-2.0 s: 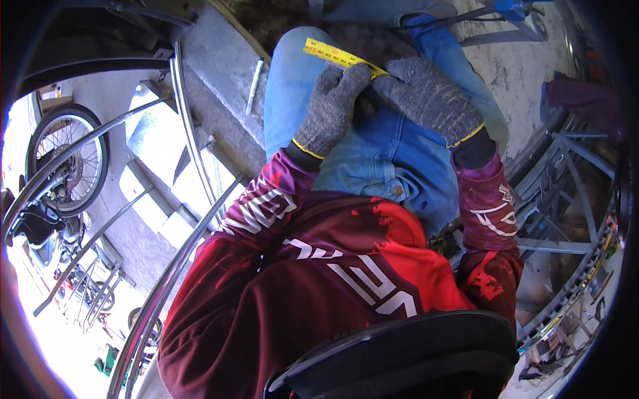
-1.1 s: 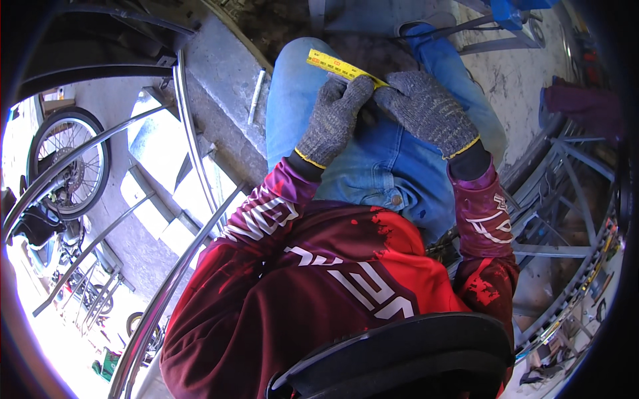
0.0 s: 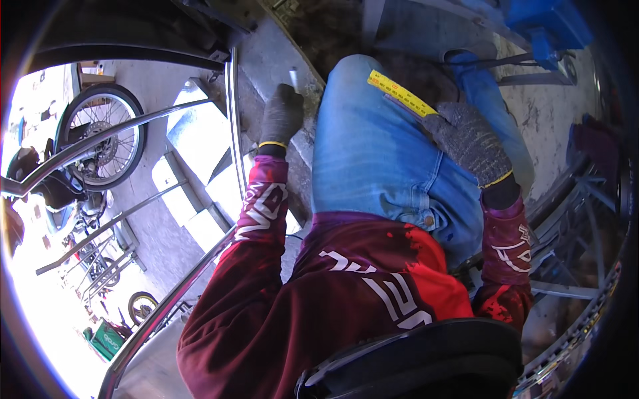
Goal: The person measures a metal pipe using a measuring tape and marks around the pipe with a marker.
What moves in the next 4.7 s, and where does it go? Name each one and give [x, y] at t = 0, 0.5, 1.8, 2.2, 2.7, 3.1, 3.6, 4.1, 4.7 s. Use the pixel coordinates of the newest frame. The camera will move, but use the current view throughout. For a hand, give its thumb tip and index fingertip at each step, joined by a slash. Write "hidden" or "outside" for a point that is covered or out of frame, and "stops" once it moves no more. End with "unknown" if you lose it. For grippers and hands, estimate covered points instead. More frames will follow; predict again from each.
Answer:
white and red marker: [295, 84] [324, 92] [289, 76] [276, 75] [293, 98] [325, 116] [346, 124] [350, 124] [354, 123]
left hand: [301, 96]/[293, 95] [322, 101]/[320, 98] [302, 87]/[298, 95] [291, 81]/[289, 85] [312, 90]/[313, 87] [350, 115]/[347, 105] [369, 122]/[368, 107] [371, 116]/[370, 104] [376, 115]/[369, 105]

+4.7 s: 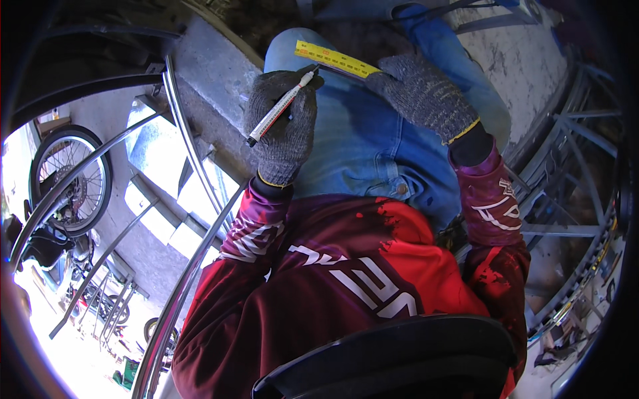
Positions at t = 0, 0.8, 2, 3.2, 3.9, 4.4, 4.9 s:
yellow measuring tape strip: [344, 63] [345, 60] [344, 62] [344, 64] [346, 64] [345, 64] [369, 58]
white and red marker: [281, 107] [283, 104] [284, 106] [278, 110] [273, 112] [273, 111] [212, 99]
shiny metal pipe: [349, 75] [350, 72] [351, 75] [350, 76] [351, 76] [350, 76] [396, 106]
left hand: [310, 90]/[301, 81] [314, 85]/[305, 76] [314, 85]/[309, 70] [310, 89]/[305, 77] [304, 91]/[294, 83] [301, 89]/[295, 81] [219, 89]/[218, 76]
right hand: [370, 86]/[380, 73] [377, 85]/[377, 74] [376, 86]/[376, 75] [369, 88]/[378, 75] [369, 87]/[382, 76] [369, 86]/[380, 78] [391, 95]/[384, 88]

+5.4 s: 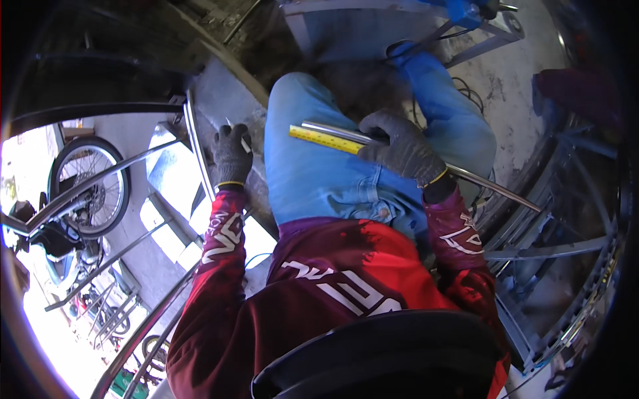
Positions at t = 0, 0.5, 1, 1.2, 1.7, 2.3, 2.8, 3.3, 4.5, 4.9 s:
yellow measuring tape strip: [339, 144] [341, 139] [355, 161] [355, 161] [355, 161] [355, 161] [355, 161] [355, 161] [358, 165] [293, 88]
white and red marker: [242, 141] [255, 111] [244, 106] [266, 88] [346, 113] [210, 138] [230, 130] stops
shiny metal pipe: [439, 165] [432, 160] [386, 140] [392, 123] [406, 102] [426, 85] [452, 63] [398, 79] [408, 77] [438, 84]
left hand: [246, 141]/[246, 130] [278, 98]/[269, 92] [272, 97]/[273, 90] [281, 94]/[285, 86] [369, 116]/[371, 106] [226, 121]/[221, 115] [241, 128]/[237, 113] [226, 136]/[237, 110] [327, 142]/[333, 128] [299, 124]/[304, 104]
right hand: [365, 148]/[368, 131] [367, 147]/[365, 126] [367, 151]/[371, 127] [375, 136]/[384, 110] [393, 114]/[404, 95] [386, 2]/outside outside [386, 89]/[382, 75] [394, 93]/[395, 79] [423, 93]/[421, 80]

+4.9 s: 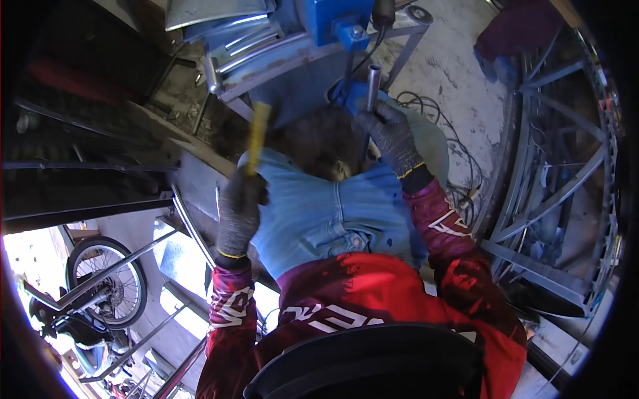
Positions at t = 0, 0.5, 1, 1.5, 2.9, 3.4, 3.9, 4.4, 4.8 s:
yellow measuring tape strip: [254, 155] [297, 131] [328, 142] [261, 144] [352, 146] [337, 88] [341, 79] [353, 72] [412, 51]
shiny metal pipe: [370, 105] [318, 117] [322, 104] [325, 113] [334, 78] [310, 82] [291, 88] [298, 84] [267, 105]
left hand: [266, 182]/[265, 165] [308, 145]/[309, 101] [324, 148]/[309, 88] [308, 135]/[307, 90] [330, 101]/[317, 63] [328, 101]/[317, 64] [314, 95]/[306, 67] [319, 95]/[310, 70] [269, 106]/[276, 97]
right hand: [360, 118]/[356, 108] [319, 141]/[315, 130] [323, 138]/[320, 128] [324, 141]/[320, 129] [325, 128]/[325, 123] [313, 140]/[309, 123] [353, 86]/[344, 62] [346, 76]/[346, 66] [413, 60]/[406, 45]

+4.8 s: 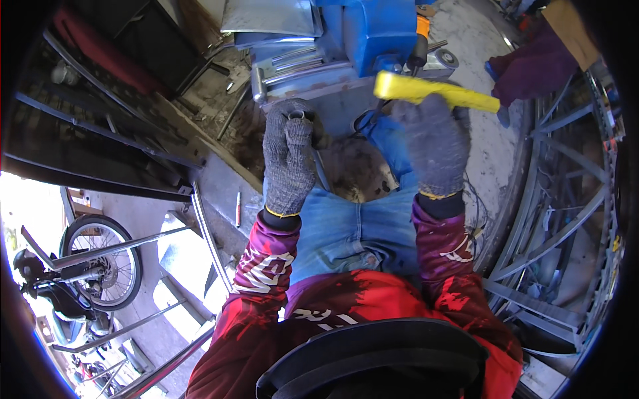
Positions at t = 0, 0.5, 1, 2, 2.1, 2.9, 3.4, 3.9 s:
yellow measuring tape strip: [429, 92] [399, 139] [411, 132] [417, 8] [395, 9] [320, 69] [347, 57] [382, 102]
shiny metal pipe: [302, 125] [339, 133] [355, 86] [368, 67] [365, 64] [374, 65] [383, 75] [387, 88]
left hand: [304, 126]/[309, 119] [375, 141]/[347, 115] [372, 100]/[354, 57] [375, 82]/[365, 53] [373, 78]/[362, 46] [345, 75]/[362, 71] [373, 101]/[359, 63] [386, 112]/[373, 71]
right hand: [430, 100]/[425, 86] [372, 136]/[379, 127] [380, 132]/[382, 128] [432, 110]/[435, 97] [442, 116]/[444, 100] [416, 97]/[408, 78] [417, 91]/[412, 75] [397, 97]/[365, 53]

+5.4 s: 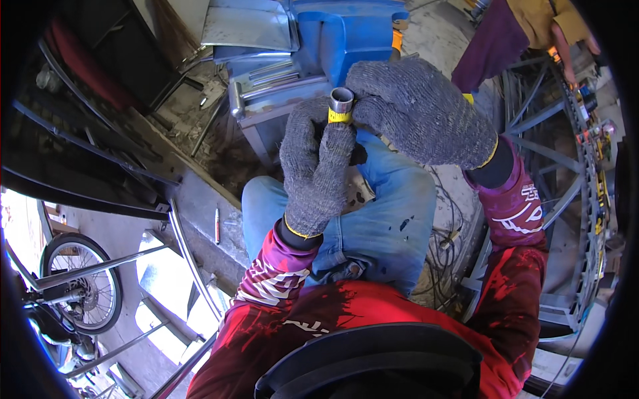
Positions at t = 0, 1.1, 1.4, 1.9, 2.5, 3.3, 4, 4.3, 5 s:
yellow measuring tape strip: [339, 117] [389, 117] [399, 110] [396, 103] [395, 102] [393, 100] [385, 102] [385, 103] [391, 102]
shiny metal pipe: [340, 105] [400, 106] [409, 98] [403, 93] [402, 92] [400, 90] [393, 92] [392, 92] [398, 91]
left hand: [342, 123]/[343, 111] [395, 129]/[383, 111] [405, 125]/[392, 98] [399, 118]/[383, 92] [400, 117]/[383, 93] [399, 115]/[382, 89] [387, 118]/[376, 92] [388, 122]/[376, 93] [394, 118]/[381, 92]
right hand: [360, 119]/[346, 96] [403, 115]/[397, 86] [408, 110]/[401, 80] [408, 101]/[400, 79] [408, 100]/[400, 76] [408, 93]/[399, 71] [398, 102]/[390, 82] [399, 99]/[394, 80] [402, 99]/[398, 75]

